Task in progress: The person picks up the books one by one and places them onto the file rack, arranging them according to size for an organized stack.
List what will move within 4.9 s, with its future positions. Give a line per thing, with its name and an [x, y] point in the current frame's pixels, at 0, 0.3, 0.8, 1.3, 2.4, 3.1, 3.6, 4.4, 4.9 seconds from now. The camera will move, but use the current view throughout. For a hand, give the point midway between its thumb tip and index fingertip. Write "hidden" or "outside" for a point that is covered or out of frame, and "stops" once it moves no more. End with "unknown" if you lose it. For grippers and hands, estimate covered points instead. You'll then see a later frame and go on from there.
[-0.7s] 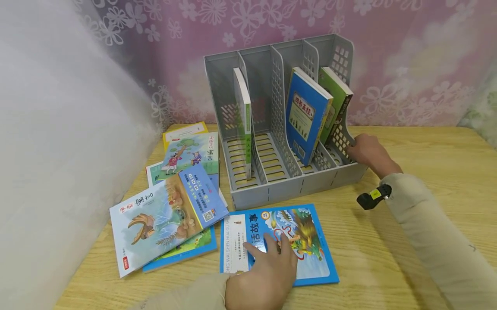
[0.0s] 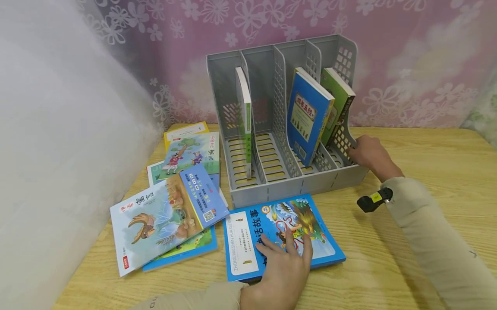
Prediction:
bright blue mythology book: [283, 237] [283, 236] [291, 237] [296, 198] [267, 108] [269, 120] [269, 115] [275, 117] [274, 119]
left hand: [310, 253] [308, 246] [313, 243] [324, 212] [286, 134] [274, 137] [276, 129] [279, 133] [291, 160]

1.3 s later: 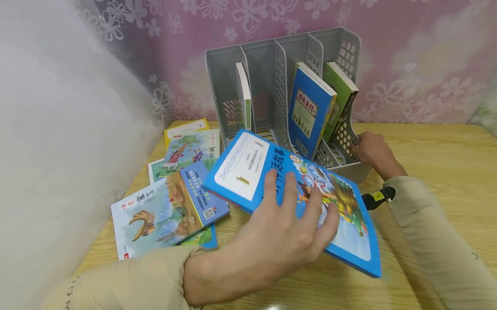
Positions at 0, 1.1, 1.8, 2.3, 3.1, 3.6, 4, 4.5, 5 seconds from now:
bright blue mythology book: [297, 196] [266, 105] [269, 117] [270, 111] [275, 114] [274, 115] [280, 115] [281, 113] [275, 112]
left hand: [325, 211] [287, 131] [275, 134] [277, 126] [280, 130] [292, 158] [311, 116] [301, 126] [286, 140]

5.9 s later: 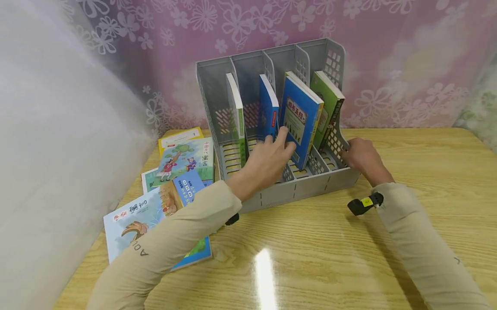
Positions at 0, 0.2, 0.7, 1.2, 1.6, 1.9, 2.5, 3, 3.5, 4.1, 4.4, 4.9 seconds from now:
pale blue donkey book: [158, 213] [158, 213] [158, 213] [166, 225] [166, 224] [165, 223] [154, 211] [172, 188] [185, 176] [184, 163] [168, 138] [172, 124]
left hand: [289, 154] [283, 162] [189, 187] [154, 221] [159, 225] [144, 218] [121, 204] [128, 169] [194, 179] [194, 167] [181, 148] [187, 137]

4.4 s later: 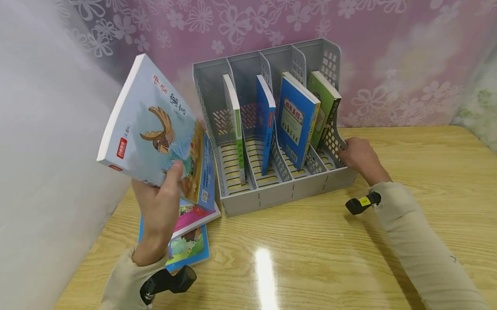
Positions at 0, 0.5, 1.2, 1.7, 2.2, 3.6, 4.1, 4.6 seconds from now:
pale blue donkey book: [164, 140] [168, 126] [196, 120] [218, 116] [225, 121] [231, 127] stops
left hand: [179, 150] [184, 139] [208, 127] [227, 120] [233, 116] [246, 139] [222, 128] [165, 169]

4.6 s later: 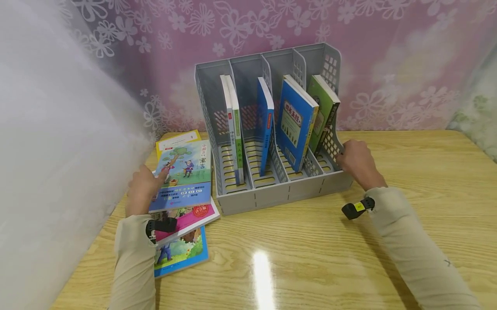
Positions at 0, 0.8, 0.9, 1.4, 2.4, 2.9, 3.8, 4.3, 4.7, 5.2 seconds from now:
fable book with tree and two figures: [179, 174] [180, 174] [180, 175] [181, 168] [168, 145] [162, 142] [153, 134] [191, 119] [206, 108] [208, 107]
left hand: [164, 170] [175, 185] [175, 186] [176, 169] [158, 148] [151, 147] [140, 147] [182, 135] [207, 126] [218, 124]

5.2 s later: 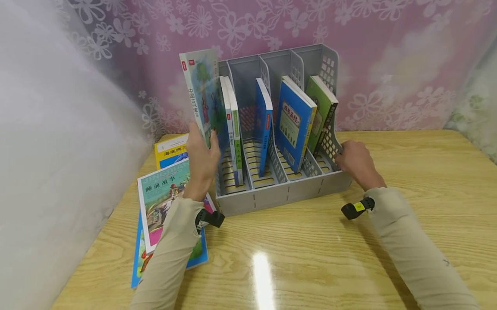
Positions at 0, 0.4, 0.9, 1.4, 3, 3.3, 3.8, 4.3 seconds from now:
fable book with tree and two figures: [207, 108] [218, 107] [221, 118] [224, 127] stops
left hand: [217, 125] [224, 120] [229, 128] [231, 135] [136, 178] [151, 189] [157, 191] [157, 169]

